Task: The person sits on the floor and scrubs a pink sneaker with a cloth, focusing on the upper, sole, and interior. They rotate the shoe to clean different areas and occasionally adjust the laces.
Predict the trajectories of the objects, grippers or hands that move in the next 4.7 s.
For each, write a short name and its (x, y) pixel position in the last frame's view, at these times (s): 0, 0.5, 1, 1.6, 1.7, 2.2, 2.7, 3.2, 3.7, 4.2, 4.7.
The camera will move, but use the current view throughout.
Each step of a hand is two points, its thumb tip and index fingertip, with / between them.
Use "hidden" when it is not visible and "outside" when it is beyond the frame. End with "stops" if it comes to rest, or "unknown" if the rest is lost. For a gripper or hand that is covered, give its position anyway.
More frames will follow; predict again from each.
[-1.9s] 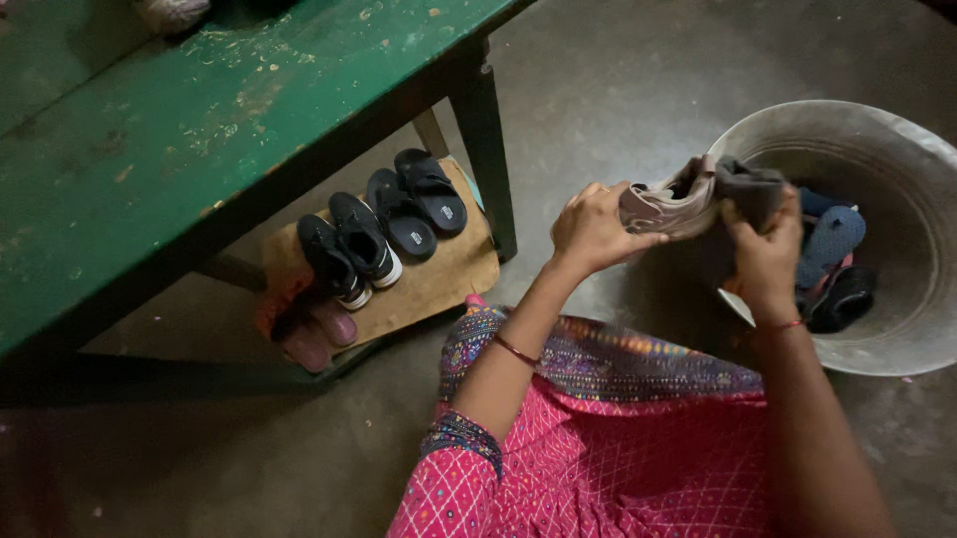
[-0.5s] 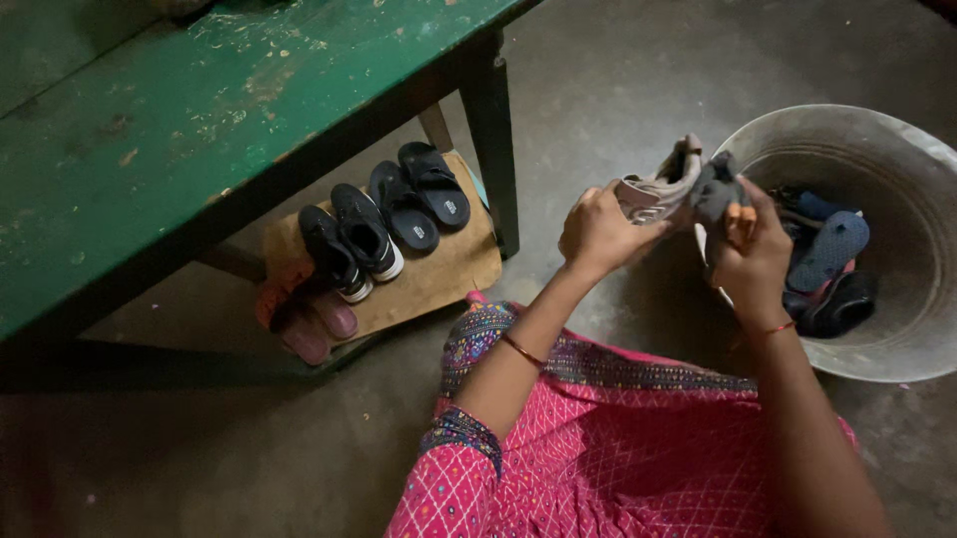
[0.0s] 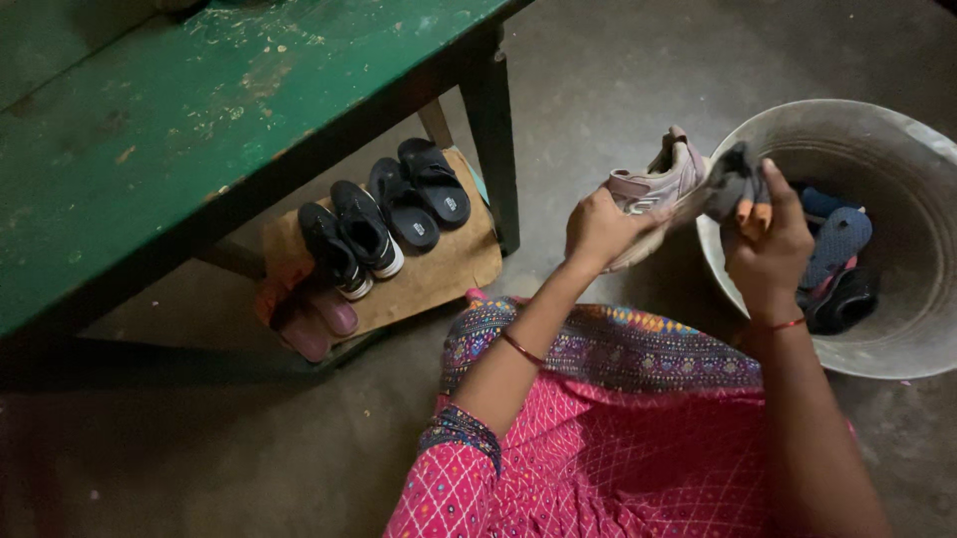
pink sneaker: (655, 194) (652, 192) (673, 210) (670, 200) (680, 208) (655, 195) (686, 227) (698, 236) (658, 199) (647, 190) (679, 193)
grey and orange cloth: (737, 190) (697, 228) (755, 193) (803, 188) (780, 192) (722, 212) (767, 208) (782, 207) (728, 198) (701, 224) (745, 213)
left hand: (669, 213)/(630, 195) (663, 209)/(627, 192) (681, 230)/(644, 195) (677, 220)/(635, 184) (683, 230)/(644, 189) (672, 216)/(631, 189) (681, 248)/(657, 209) (678, 256)/(667, 201) (669, 213)/(632, 187) (655, 197)/(625, 189) (687, 214)/(673, 186)
right hand: (730, 211)/(763, 168) (703, 242)/(703, 203) (741, 218)/(771, 172) (767, 212)/(805, 169) (761, 209)/(796, 167) (716, 240)/(726, 193) (753, 231)/(766, 184) (775, 232)/(775, 188) (730, 217)/(750, 177) (702, 248)/(704, 200) (702, 216)/(719, 184)

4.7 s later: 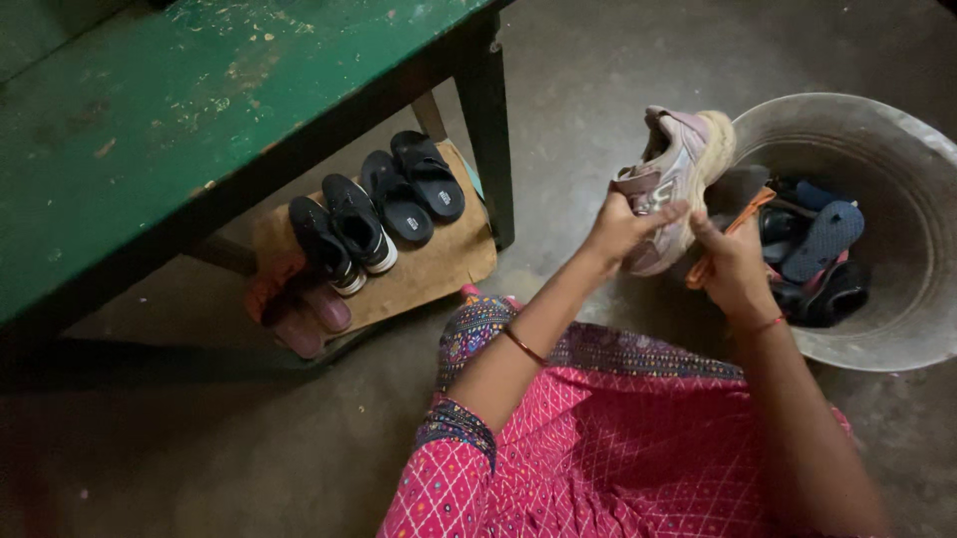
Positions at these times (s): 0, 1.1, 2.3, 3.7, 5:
pink sneaker: (673, 187) (686, 231) (673, 226) (615, 221) (617, 223)
grey and orange cloth: (739, 206) (750, 211) (734, 205) (707, 226) (672, 249)
left hand: (680, 208)/(666, 180) (641, 220)/(646, 199) (656, 198)/(645, 195) (591, 175)/(576, 199) (604, 176)/(587, 194)
right hand: (696, 209)/(713, 177) (715, 243)/(730, 186) (701, 227)/(724, 184) (698, 252)/(710, 201) (685, 275)/(666, 221)

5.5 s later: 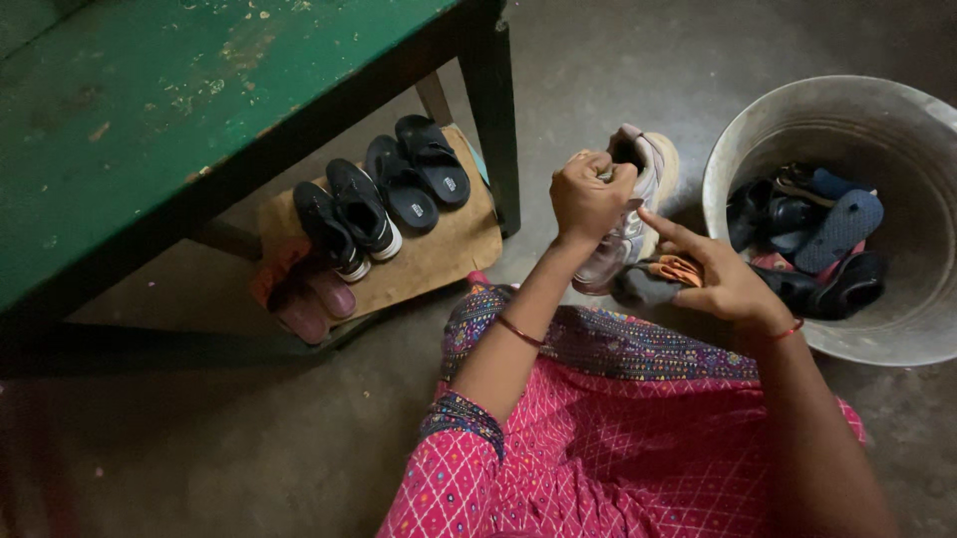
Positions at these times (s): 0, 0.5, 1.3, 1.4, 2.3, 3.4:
pink sneaker: (631, 209) (639, 204) (614, 196) (627, 195) (715, 178) (683, 182)
grey and orange cloth: (655, 279) (667, 263) (703, 221) (741, 210) (814, 196) (802, 168)
left hand: (619, 163)/(599, 184) (630, 169)/(610, 188) (574, 149)/(570, 175) (581, 139)/(582, 170) (646, 160)/(660, 160) (639, 179)/(642, 177)
right hand: (672, 303)/(639, 211) (690, 289)/(654, 218) (694, 238)/(702, 196) (720, 216)/(733, 188) (777, 198)/(797, 165) (809, 176)/(826, 150)

